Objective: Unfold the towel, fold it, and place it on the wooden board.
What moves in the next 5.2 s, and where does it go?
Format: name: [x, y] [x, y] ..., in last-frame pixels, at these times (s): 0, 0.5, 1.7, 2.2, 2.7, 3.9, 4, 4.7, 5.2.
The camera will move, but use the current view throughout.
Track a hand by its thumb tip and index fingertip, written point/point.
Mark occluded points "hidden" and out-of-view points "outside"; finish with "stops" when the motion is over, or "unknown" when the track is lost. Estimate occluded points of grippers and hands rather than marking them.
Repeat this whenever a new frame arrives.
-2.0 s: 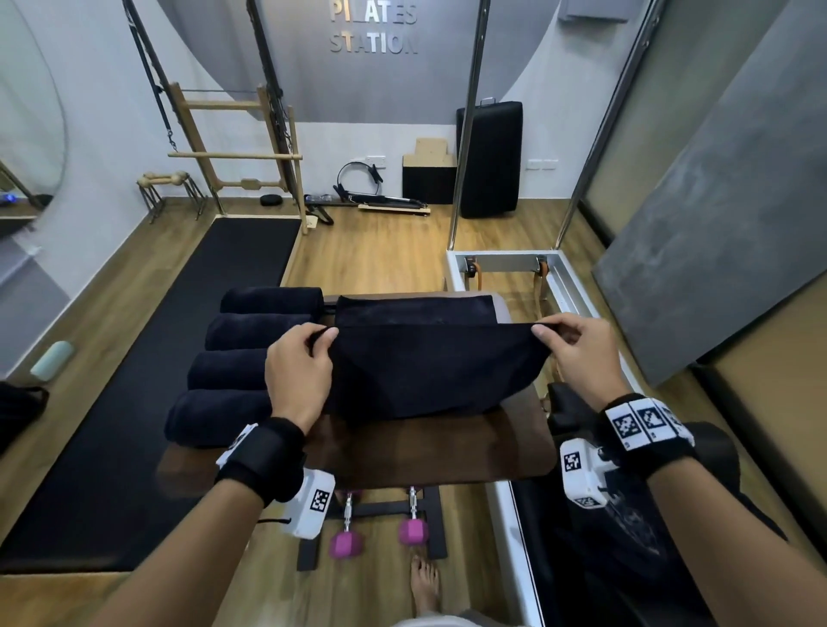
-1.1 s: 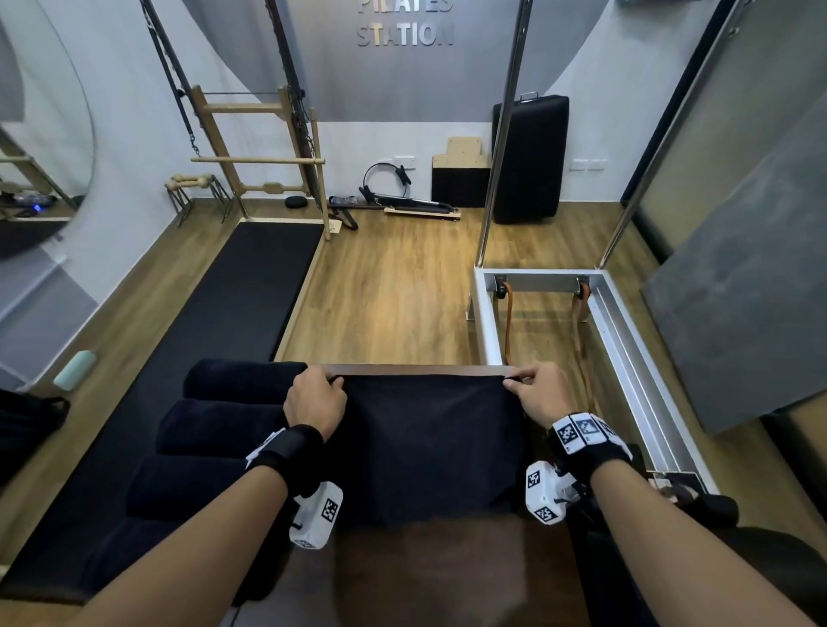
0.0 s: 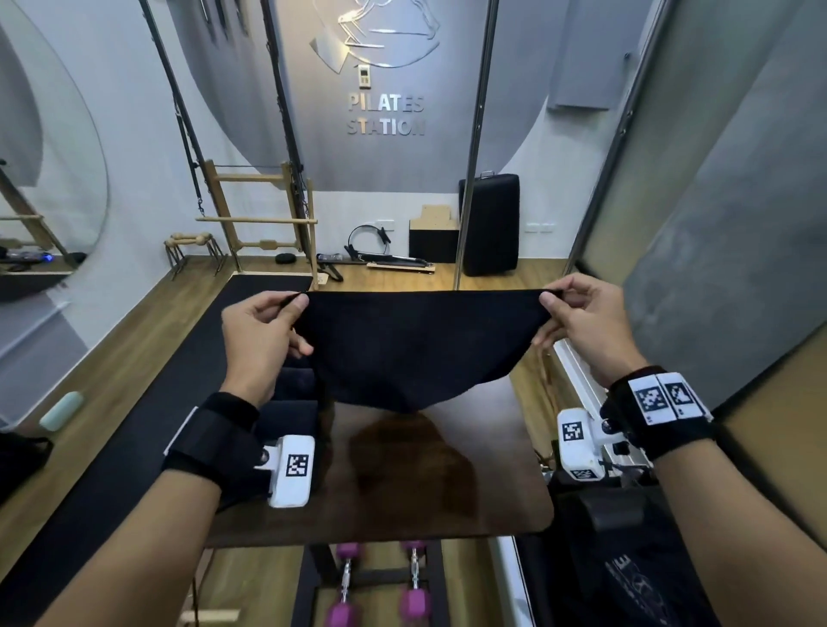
dark navy logo towel: [420, 346] [417, 399] [429, 352] [418, 395] [419, 402] [426, 444] stops
left hand: [303, 298]/[301, 295] [296, 311]/[301, 308] [289, 286]/[290, 290] [302, 292]/[307, 293] [317, 415]/[326, 436] [432, 431]/[419, 374] stops
right hand: [545, 296]/[549, 301] [575, 306]/[568, 308] [578, 282]/[571, 288] [547, 296]/[540, 299] [521, 422]/[514, 430] [481, 386]/[479, 381] [486, 378]/[488, 381] [484, 363]/[493, 377] [503, 358]/[506, 366]

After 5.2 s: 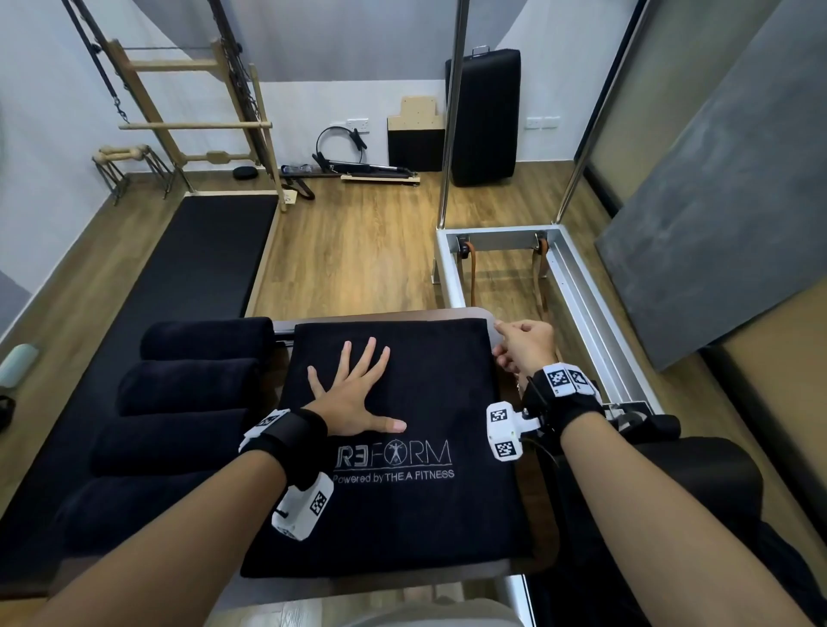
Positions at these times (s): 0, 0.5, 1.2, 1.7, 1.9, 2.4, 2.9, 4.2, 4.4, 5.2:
dark navy logo towel: [394, 446] [388, 446] [384, 485] [383, 472] [390, 430] [393, 415] [390, 439] [375, 482] [377, 480] [378, 465]
left hand: [407, 430]/[389, 350] [357, 502]/[351, 484] [293, 606]/[327, 566] [284, 468]/[289, 465] [294, 384]/[295, 385] [338, 369]/[331, 376] [368, 428]/[364, 426] [346, 592]/[350, 578] [342, 567]/[339, 555] [348, 521]/[308, 510]
right hand: [499, 325]/[503, 336] [461, 496]/[461, 496] [506, 602]/[489, 595] [499, 453]/[478, 439] [473, 365]/[463, 353] [468, 349]/[453, 351] [484, 441]/[471, 458] [443, 570]/[423, 564] [437, 552]/[433, 547] [428, 550]/[410, 540]

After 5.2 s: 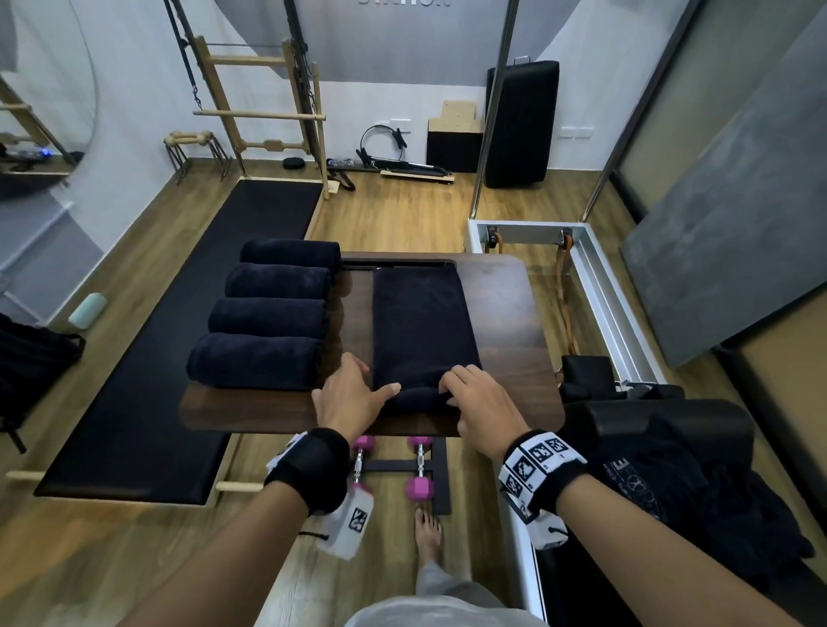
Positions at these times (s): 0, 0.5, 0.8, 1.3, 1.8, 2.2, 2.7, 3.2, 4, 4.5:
dark navy logo towel: [424, 341] [422, 334] [420, 326] [426, 327] [426, 323] [424, 324] [421, 316] [432, 306] [431, 296] [351, 231]
left hand: [397, 382]/[367, 371] [412, 376]/[408, 371] [401, 354]/[401, 369] [409, 365]/[408, 350] [413, 349]/[404, 333] [407, 338]/[407, 322] [401, 303]/[397, 295] [404, 275]/[380, 293] [400, 270]/[377, 290] [311, 196]/[296, 204]
right hand: [458, 407]/[445, 396] [448, 366]/[446, 366] [437, 390]/[440, 364] [444, 348]/[440, 343] [431, 343]/[429, 340] [426, 357]/[433, 324] [445, 303]/[439, 302] [458, 284]/[472, 299] [459, 278]/[469, 294] [381, 223]/[391, 233]

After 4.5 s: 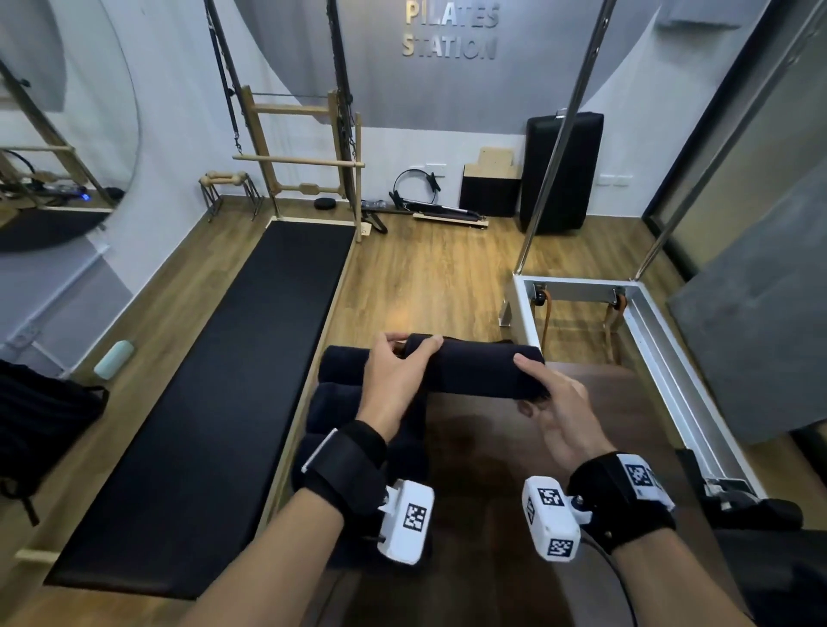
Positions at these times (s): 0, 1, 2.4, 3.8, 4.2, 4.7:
dark navy logo towel: [473, 368] [377, 374] hidden hidden [373, 367] [373, 367]
left hand: [431, 331]/[404, 331] [329, 343]/[348, 359] outside outside outside outside
right hand: [513, 363]/[511, 362] [413, 367]/[422, 357] outside outside outside outside

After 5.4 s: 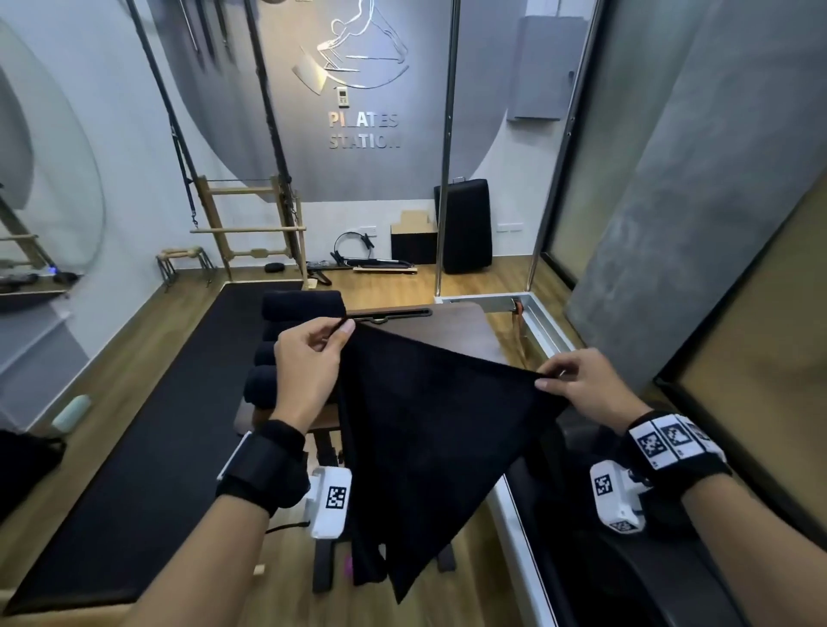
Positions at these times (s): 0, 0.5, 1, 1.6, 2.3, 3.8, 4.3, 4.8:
dark navy logo towel: [426, 433] [419, 423] [429, 378] [427, 361] [426, 369] stops
left hand: [352, 322]/[354, 322] [327, 323]/[323, 330] [346, 289]/[346, 292] [356, 298]/[361, 300] [382, 311]/[373, 307] [399, 307]/[396, 312] [389, 354]/[381, 354] [377, 375]/[375, 378]
right hand: [536, 384]/[540, 383] [546, 329]/[550, 335] [516, 282]/[515, 287] [475, 296]/[476, 299] [468, 308]/[469, 303] [438, 308]/[440, 310] [457, 347]/[462, 345] [475, 369]/[481, 369]

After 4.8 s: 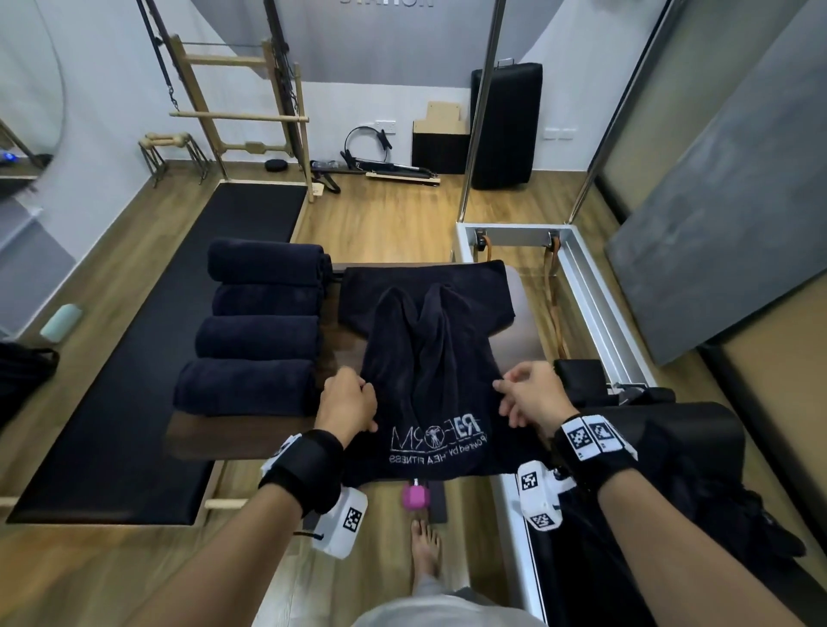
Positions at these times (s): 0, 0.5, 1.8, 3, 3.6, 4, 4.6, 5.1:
dark navy logo towel: [426, 372] [428, 363] [442, 315] [439, 318] [439, 256] [442, 278] [425, 264] [429, 352]
left hand: [363, 381]/[360, 383] [405, 416]/[392, 403] [346, 262]/[353, 262] [364, 261]/[366, 264] [335, 208]/[322, 198] [302, 174]/[286, 185] [264, 192]/[270, 200] [265, 189]/[275, 204]
right hand: [500, 380]/[509, 381] [500, 407]/[499, 397] [534, 259]/[530, 253] [510, 260]/[510, 256] [565, 200]/[571, 197] [611, 188]/[619, 194] [612, 196]/[609, 206] [618, 194]/[616, 210]

